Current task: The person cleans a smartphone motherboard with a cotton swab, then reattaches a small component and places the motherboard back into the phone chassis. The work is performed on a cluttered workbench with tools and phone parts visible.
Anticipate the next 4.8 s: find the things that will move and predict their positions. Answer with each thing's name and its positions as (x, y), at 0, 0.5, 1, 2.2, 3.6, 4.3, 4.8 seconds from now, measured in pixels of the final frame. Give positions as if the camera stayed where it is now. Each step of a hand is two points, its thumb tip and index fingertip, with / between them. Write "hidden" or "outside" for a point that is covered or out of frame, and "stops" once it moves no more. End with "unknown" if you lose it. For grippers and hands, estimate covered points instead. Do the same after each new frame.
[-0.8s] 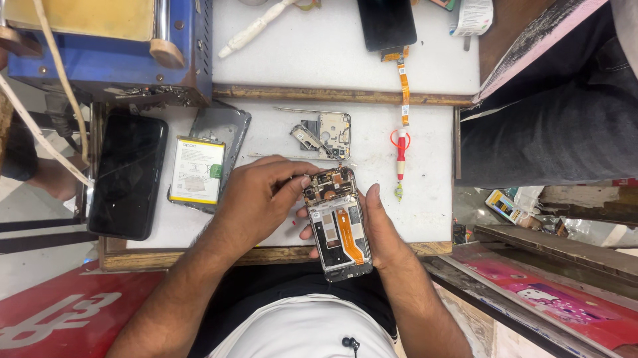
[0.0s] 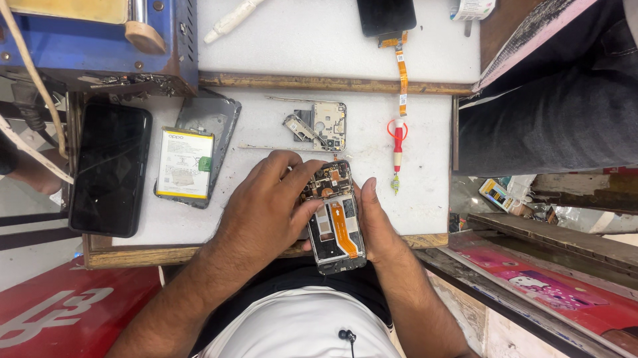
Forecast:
open phone chassis with motherboard and orange flex cable: (334, 217) (332, 216) (334, 215) (336, 217) (331, 217) (328, 214) (320, 201)
left hand: (318, 208)/(315, 163) (315, 210)/(313, 163) (318, 207)/(316, 163) (311, 200)/(308, 162) (322, 196)/(319, 160) (331, 193)/(323, 152) (323, 175)/(318, 139)
right hand: (377, 180)/(322, 175) (371, 179)/(320, 169) (372, 180)/(320, 172) (347, 185)/(323, 165) (348, 190)/(330, 165) (344, 186)/(328, 160) (336, 170)/(321, 145)

